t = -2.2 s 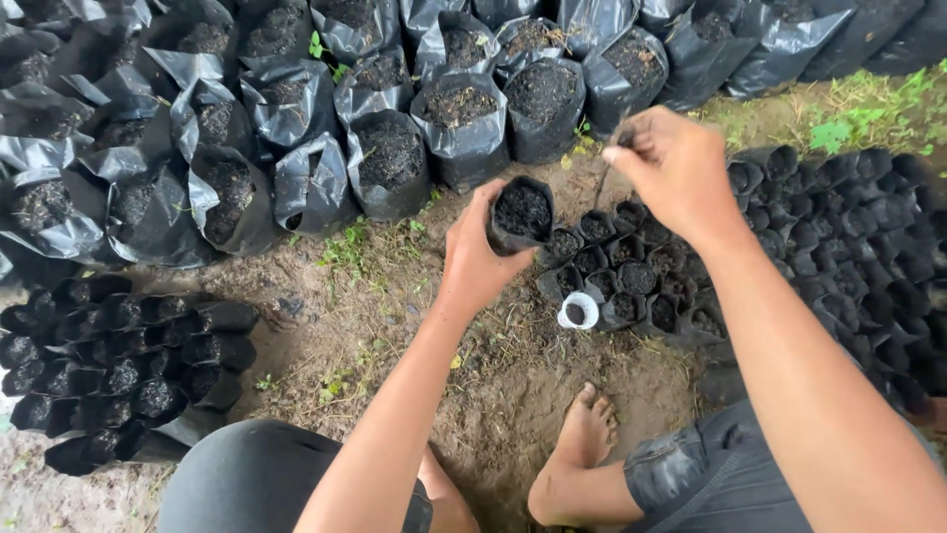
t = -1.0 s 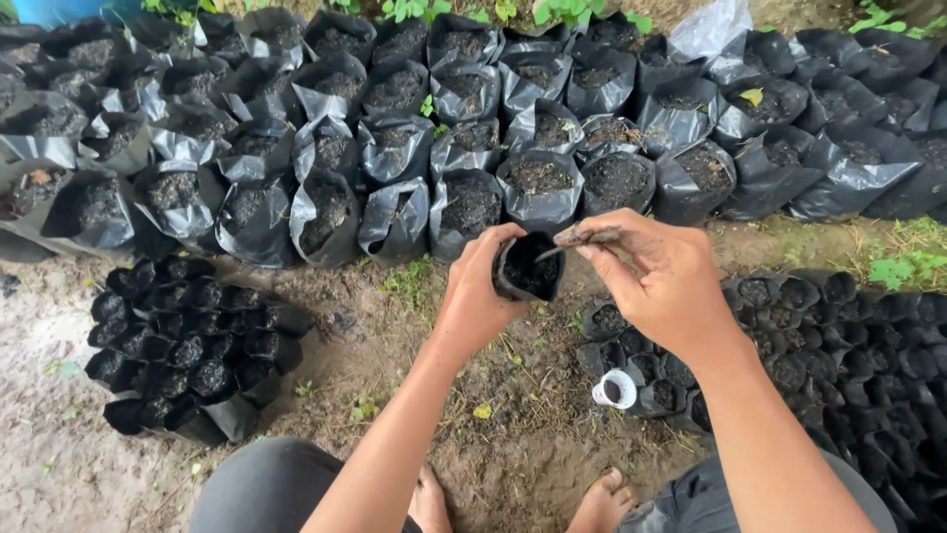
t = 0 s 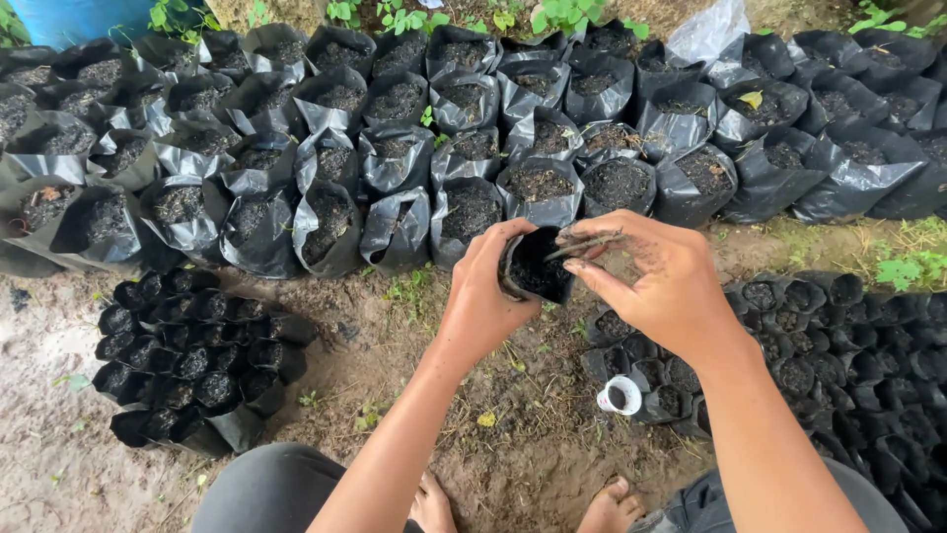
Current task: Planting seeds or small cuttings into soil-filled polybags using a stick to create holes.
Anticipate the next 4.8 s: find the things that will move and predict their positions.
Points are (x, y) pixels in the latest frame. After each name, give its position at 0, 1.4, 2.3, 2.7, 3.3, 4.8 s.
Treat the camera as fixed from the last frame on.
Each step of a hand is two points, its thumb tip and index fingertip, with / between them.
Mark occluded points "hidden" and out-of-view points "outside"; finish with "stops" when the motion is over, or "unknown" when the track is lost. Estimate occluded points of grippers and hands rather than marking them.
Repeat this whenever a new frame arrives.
small black soil-filled polybag: (536, 266) (557, 275) (564, 270) (569, 270) stops
thin wooden stick: (583, 246) (597, 259) (613, 262) stops
left hand: (535, 290)/(537, 225) (552, 303)/(565, 233) (566, 295)/(569, 221) (569, 300)/(570, 218) (570, 296)/(569, 220) (578, 310)/(578, 219)
right hand: (577, 260)/(571, 244) (597, 267)/(586, 257) (604, 266)/(602, 262) (625, 286)/(618, 256) (621, 274)/(611, 250) (597, 274)/(611, 260)

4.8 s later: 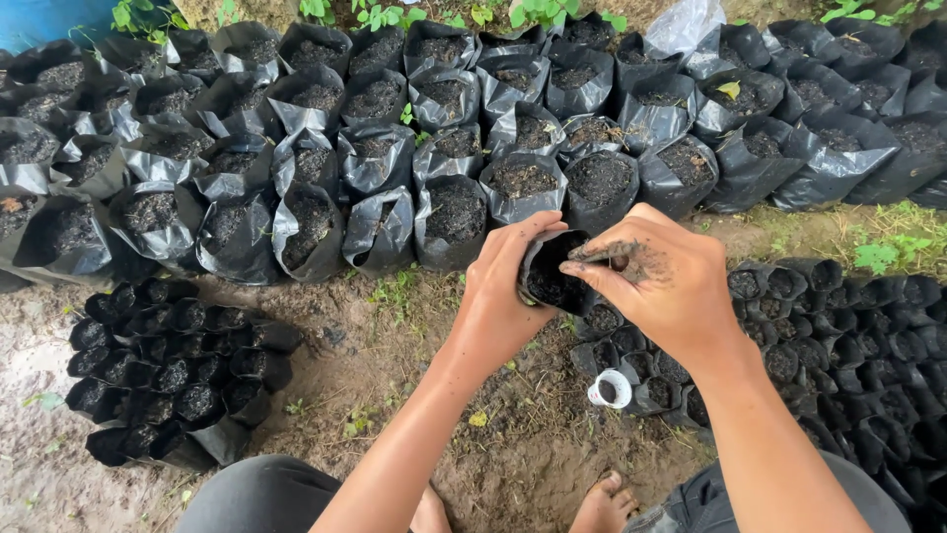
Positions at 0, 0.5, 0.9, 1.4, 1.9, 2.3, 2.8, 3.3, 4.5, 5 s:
thin wooden stick: (596, 262) (594, 272) (594, 263) (591, 264) (597, 261) (592, 272) (598, 276) (614, 290) (579, 246) (594, 246)
left hand: (562, 307)/(557, 216) (561, 303)/(554, 214) (560, 306)/(557, 216) (562, 304)/(554, 215) (558, 300)/(553, 213) (568, 297)/(548, 194) (572, 299)/(548, 193) (564, 289)/(537, 187) (561, 306)/(541, 198) (562, 303)/(541, 195)
right hand: (578, 270)/(591, 256) (584, 287)/(581, 242) (584, 276)/(584, 257) (578, 280)/(589, 251) (586, 276)/(584, 249) (572, 287)/(583, 275) (578, 287)/(582, 276) (609, 311)/(602, 295) (590, 268)/(567, 244) (581, 266)/(586, 249)

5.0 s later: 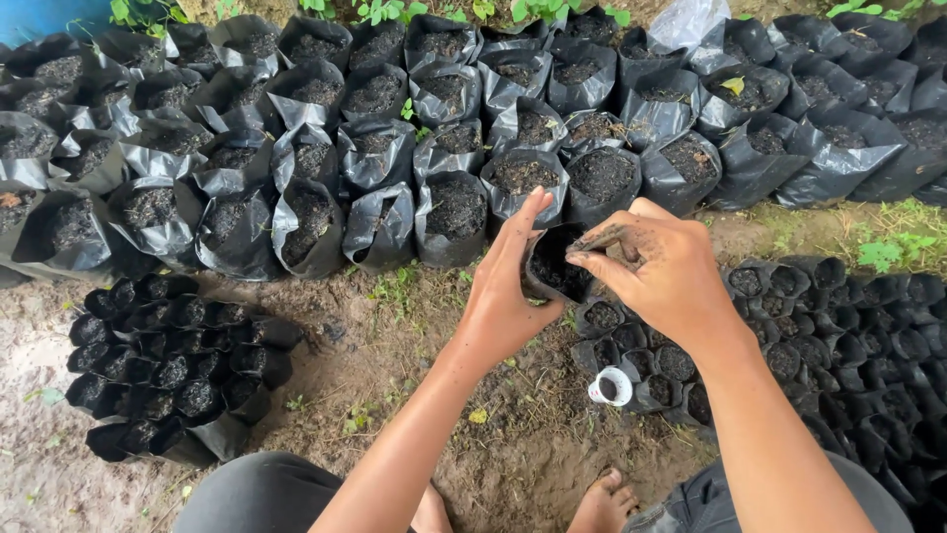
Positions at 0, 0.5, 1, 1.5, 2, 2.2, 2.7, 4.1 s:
thin wooden stick: (595, 243) (591, 249) (586, 246) (588, 245) (587, 261) (585, 262) (582, 252) (588, 250)

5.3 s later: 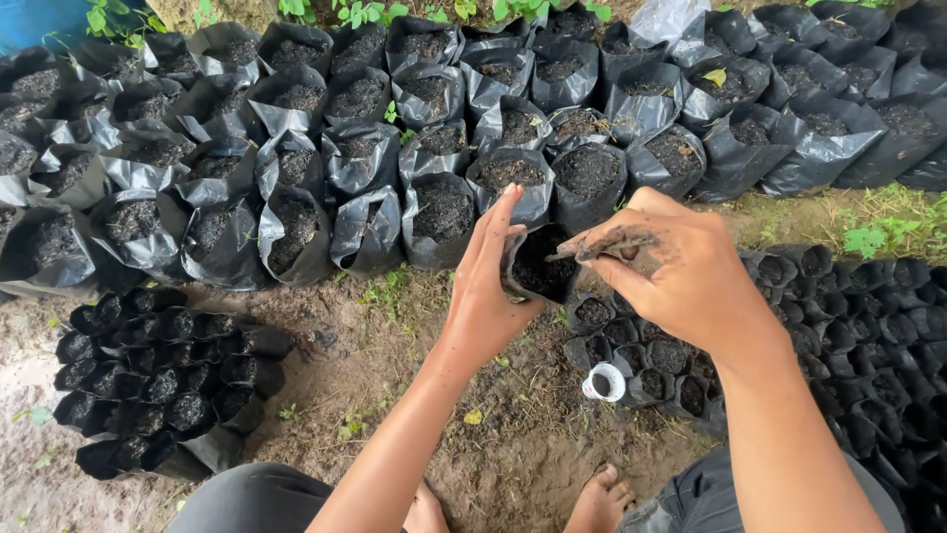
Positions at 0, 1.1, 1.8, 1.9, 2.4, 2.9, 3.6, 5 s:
thin wooden stick: (595, 249) (578, 249) (584, 248) (584, 251) (581, 264) (584, 253) (582, 267) (572, 256)
right hand: (596, 268)/(583, 243) (557, 269)/(580, 242) (579, 265)/(574, 240) (580, 269)/(580, 243) (575, 277)/(576, 250) (577, 271)/(568, 250) (568, 279)/(578, 261) (564, 273)/(561, 255)

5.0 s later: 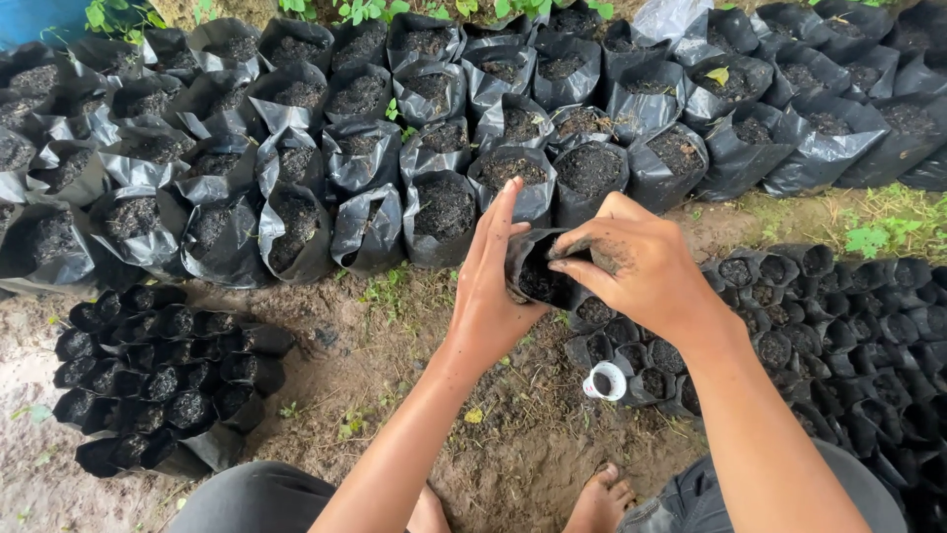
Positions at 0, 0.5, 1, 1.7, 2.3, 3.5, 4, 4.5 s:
left hand: (560, 291)/(515, 184) (556, 294)/(515, 183) (559, 290)/(523, 187) (559, 293)/(519, 185) (564, 293)/(519, 186) (556, 305)/(528, 195) (564, 298)/(541, 208) (567, 296)/(549, 227)

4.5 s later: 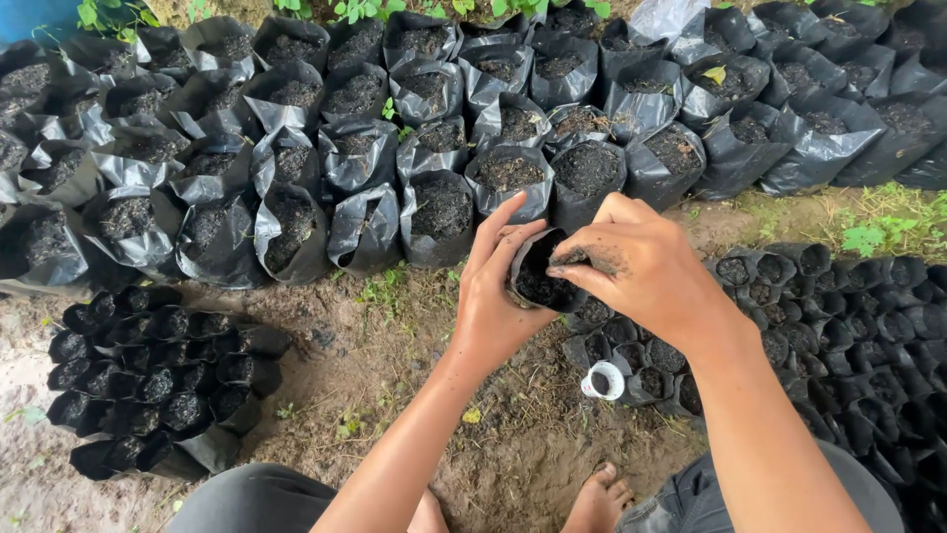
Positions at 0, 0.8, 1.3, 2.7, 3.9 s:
thin wooden stick: (573, 261) (577, 258) (592, 258) (580, 261) (614, 248)
right hand: (568, 278)/(560, 255) (565, 276)/(567, 256) (588, 269)/(596, 244) (575, 278)/(564, 262) (608, 264)/(619, 240)

